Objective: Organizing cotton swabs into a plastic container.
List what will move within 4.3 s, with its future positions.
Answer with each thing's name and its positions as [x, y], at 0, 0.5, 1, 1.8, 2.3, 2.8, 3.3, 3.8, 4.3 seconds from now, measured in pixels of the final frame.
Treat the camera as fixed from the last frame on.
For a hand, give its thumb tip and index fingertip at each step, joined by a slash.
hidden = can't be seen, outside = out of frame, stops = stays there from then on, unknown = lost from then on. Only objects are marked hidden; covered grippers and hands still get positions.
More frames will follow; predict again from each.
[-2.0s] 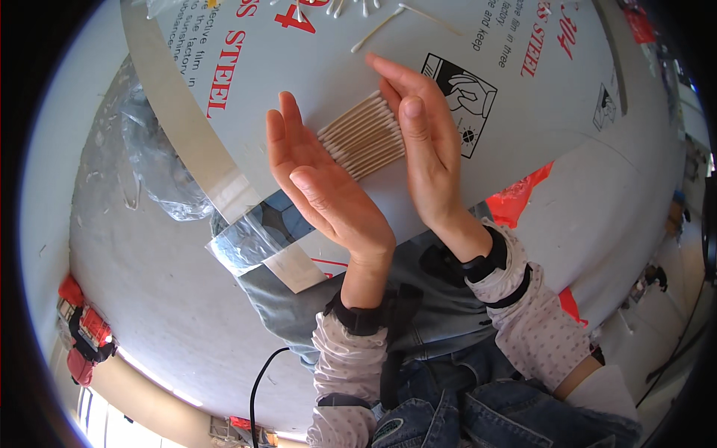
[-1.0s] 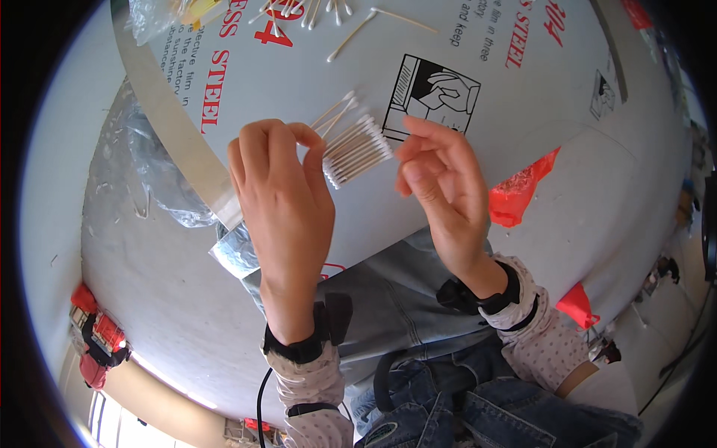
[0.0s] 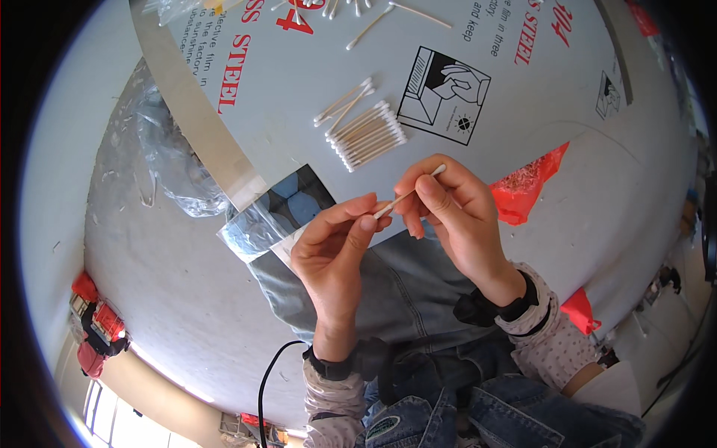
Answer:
wooden cotton swab: [409, 192] [438, 171] [443, 170] [447, 173] [447, 175] [459, 163] [550, 187] hidden hidden
wooden cotton swab: [346, 111] [351, 104] [320, 86] hidden hidden hidden hidden hidden hidden
wooden cotton swab: [342, 102] [342, 102] [342, 102] [348, 111] [338, 110] [350, 115] stops
left hand: [366, 217]/[366, 197] [339, 118]/[328, 116] [308, 94]/[301, 88] [326, 138]/[319, 142] [314, 142]/[304, 140] [414, 173]/[362, 124] [441, 173]/[354, 117] [302, 165]/[261, 121] [330, 157]/[287, 128]
right hand: [425, 177]/[403, 189] [457, 160]/[432, 168] [461, 156]/[438, 163] [464, 156]/[441, 167] [463, 156]/[439, 165] [466, 153]/[445, 168] [555, 174]/[540, 177] [500, 101]/[483, 67] [469, 97]/[424, 61]

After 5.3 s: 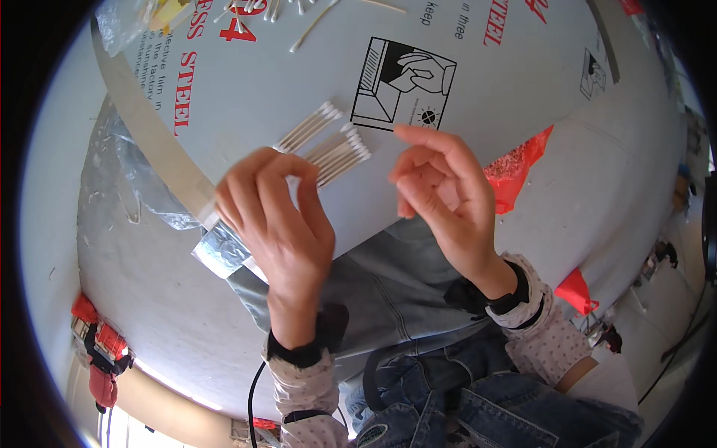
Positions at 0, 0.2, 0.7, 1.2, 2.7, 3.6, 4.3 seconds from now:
wooden cotton swab: [325, 148] [432, 235] hidden hidden hidden hidden hidden
left hand: [312, 175]/[309, 169] [407, 250]/[407, 242] [271, 262]/[267, 246] [226, 189]/[224, 163] [393, 183]/[303, 136] unknown
right hand: [415, 179]/[407, 146] [436, 234]/[431, 223] [508, 159]/[512, 128] [352, 5]/[330, 2] [415, 134]/[393, 137] [390, 144]/[377, 144] [386, 126]/[359, 128]

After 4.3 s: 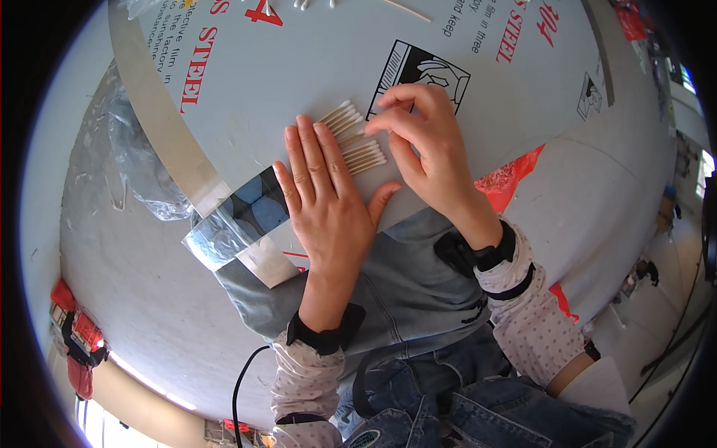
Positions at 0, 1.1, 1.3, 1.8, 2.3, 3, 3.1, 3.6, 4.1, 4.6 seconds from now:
wooden cotton swab: [406, 9] [406, 9] [406, 9] [406, 9] [406, 9] [373, 26] [390, 43] hidden hidden hidden
wooden cotton swab: hidden hidden hidden hidden hidden hidden hidden hidden [331, 116] [336, 134]
right hand: [399, 128]/[375, 126] [393, 101]/[378, 96] [379, 107]/[372, 96] [366, 123]/[359, 112] [556, 193]/[557, 188] [409, 30]/[408, 26] [432, 48]/[430, 43] [547, 197]/[551, 189] [488, 186]/[492, 166] [424, 99]/[381, 75]

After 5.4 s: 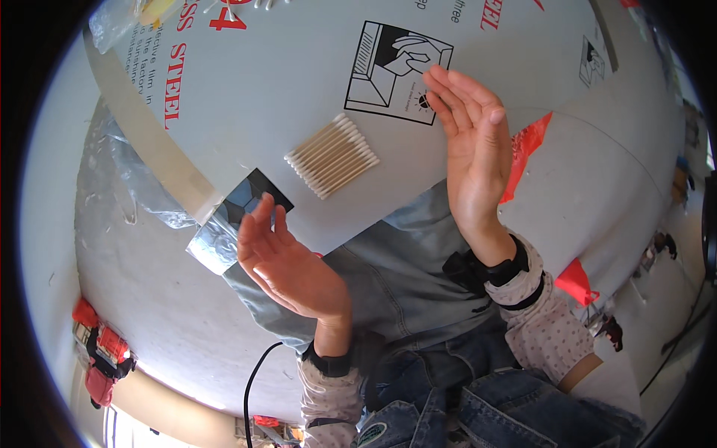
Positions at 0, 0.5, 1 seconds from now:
left hand: [246, 260]/[248, 214] [330, 282]/[356, 282] [211, 315]/[233, 302]
right hand: [509, 111]/[453, 71] [446, 84]/[434, 41] [307, 117]/[287, 75]

